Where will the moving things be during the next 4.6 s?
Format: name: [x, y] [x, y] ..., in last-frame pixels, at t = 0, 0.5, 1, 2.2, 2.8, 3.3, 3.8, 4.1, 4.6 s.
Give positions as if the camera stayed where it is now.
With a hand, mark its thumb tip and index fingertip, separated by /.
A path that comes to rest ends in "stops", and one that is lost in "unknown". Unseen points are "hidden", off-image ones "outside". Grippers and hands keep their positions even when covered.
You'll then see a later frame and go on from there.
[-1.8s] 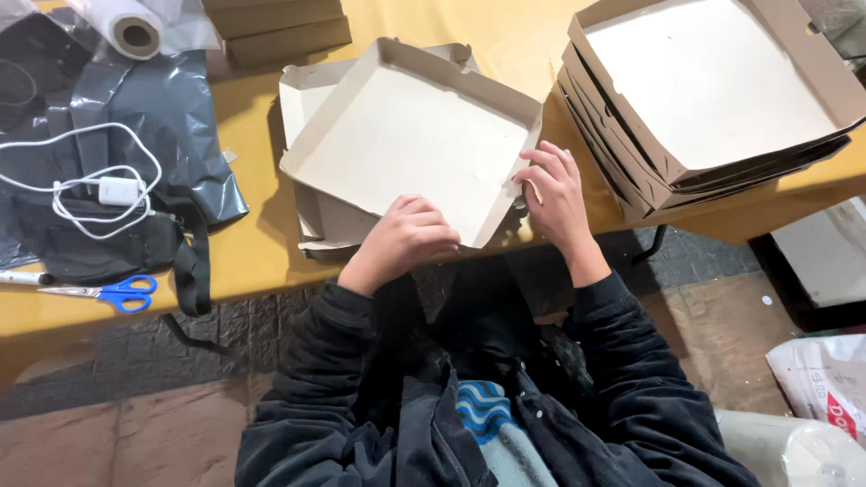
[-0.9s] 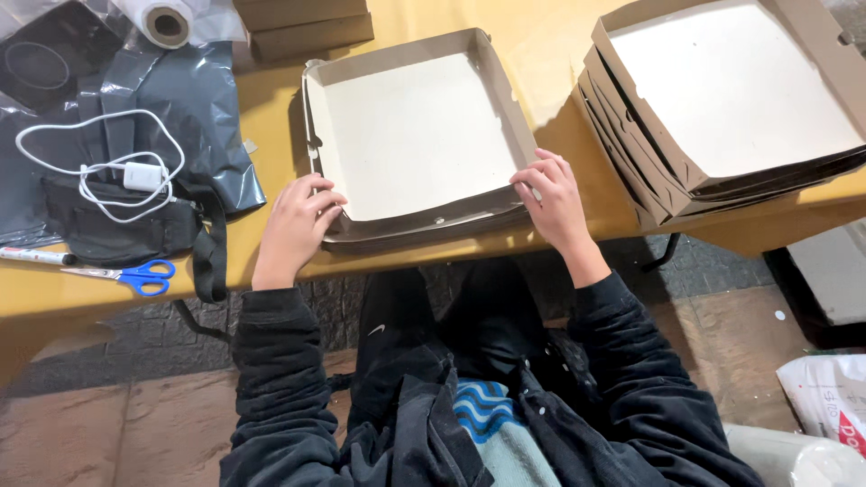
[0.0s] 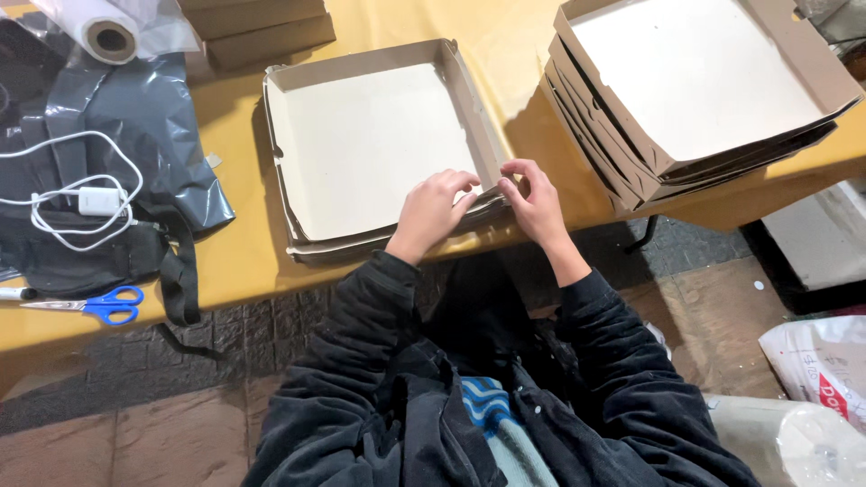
left hand: [476, 198]/[480, 184] [481, 187]/[486, 177] [463, 191]/[458, 187] [369, 225]/[333, 191] [331, 200]/[322, 182] [330, 109]/[310, 84] [333, 104]/[306, 76] stops
right hand: [498, 180]/[504, 167] [490, 183]/[498, 166] [513, 172]/[506, 158] [453, 203]/[457, 172] [469, 174]/[467, 155] [427, 87]/[423, 66] [416, 71]/[417, 47] stops

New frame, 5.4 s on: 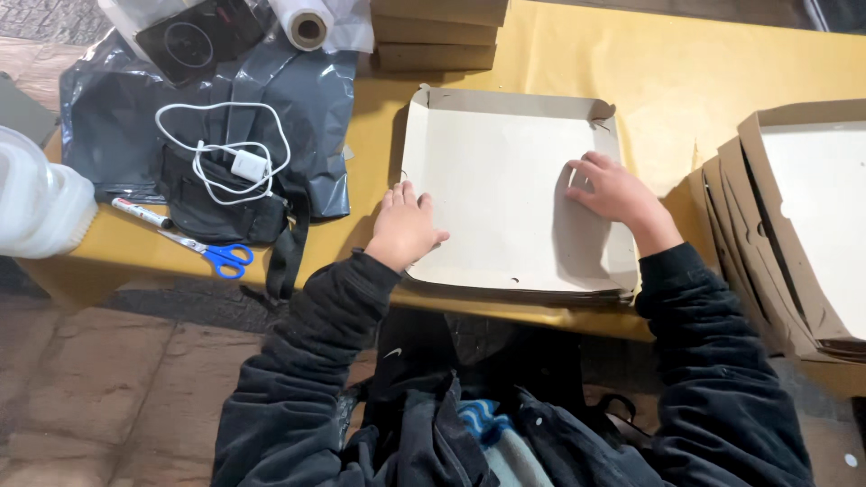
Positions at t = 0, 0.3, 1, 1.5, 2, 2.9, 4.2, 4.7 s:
shallow cardboard box tray: [514, 192] [509, 200] [508, 200] [520, 204] [515, 223] stops
shallow cardboard box tray: [825, 216] [825, 216] [825, 216] [825, 216] outside [639, 143] [500, 194] [537, 212]
left hand: [449, 235]/[423, 198] [468, 261]/[421, 214] [468, 261]/[424, 213] [524, 280]/[511, 240] [675, 351]/[691, 320] [616, 352]/[639, 332] [612, 303]/[615, 286] [604, 356]/[606, 347]
right hand: [566, 191]/[569, 163] [557, 263]/[560, 227] [560, 278]/[562, 243] [659, 299]/[668, 281] [815, 338]/[846, 332] [694, 305]/[698, 300] [626, 297]/[628, 289] [663, 286]/[648, 274]

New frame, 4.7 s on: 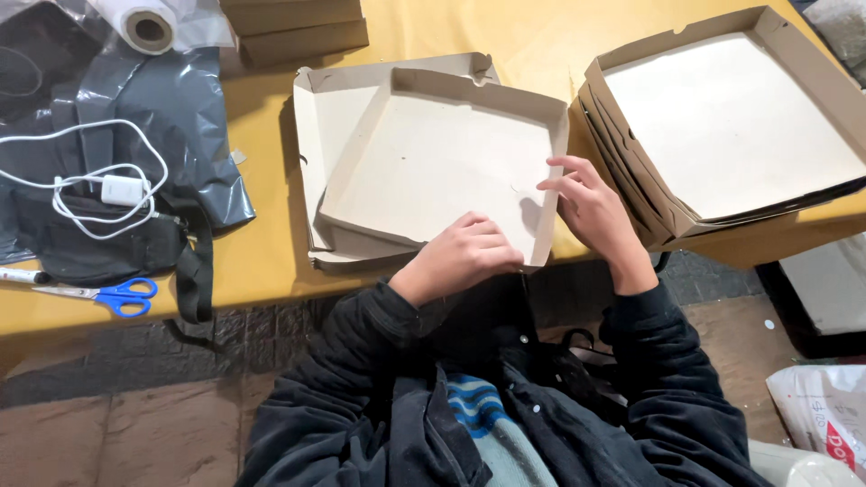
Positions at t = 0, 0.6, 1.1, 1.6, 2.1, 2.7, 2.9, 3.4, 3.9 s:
shallow cardboard box tray: [444, 165] [413, 150] [410, 155] [404, 160] [401, 159] [415, 166] [430, 178] [418, 156] [411, 154]
left hand: [519, 267]/[519, 258] [368, 250]/[365, 245] [310, 220]/[330, 219] [486, 235]/[492, 220] [496, 226]/[505, 205] [524, 262]/[513, 252] [498, 289]/[497, 277] [349, 241]/[346, 235] [362, 223]/[367, 221]
right hand: [559, 193]/[543, 186] [528, 199]/[522, 185] [508, 218]/[504, 208] [509, 227]/[503, 221] [507, 232]/[515, 227] [547, 203]/[524, 200] [547, 199]/[535, 191] [539, 207]/[533, 200] [529, 217]/[524, 209]

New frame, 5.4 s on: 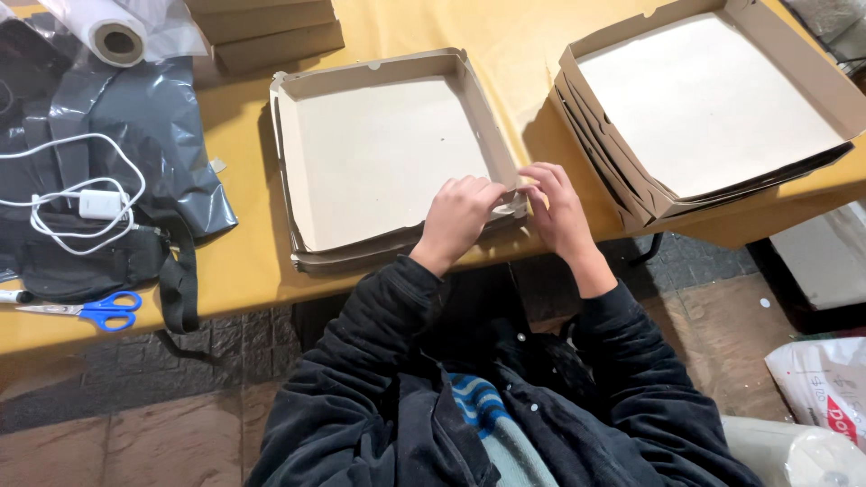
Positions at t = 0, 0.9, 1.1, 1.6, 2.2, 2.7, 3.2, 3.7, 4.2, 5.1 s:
left hand: [503, 198]/[499, 195] [359, 245]/[364, 244] [320, 227]/[331, 226] [361, 223]/[371, 218] [494, 211]/[498, 198] [489, 202]/[495, 192] [426, 207]/[422, 191] [372, 235]/[350, 208] [379, 243]/[346, 209] [349, 165]/[331, 141]
right hand: [533, 187]/[522, 172] [531, 191]/[526, 180] [524, 197]/[521, 189] [507, 200]/[507, 192] [510, 210]/[503, 198] [507, 202]/[509, 197] [496, 184]/[502, 181] [460, 214]/[459, 196] [465, 221]/[463, 191] [449, 166]/[447, 149]

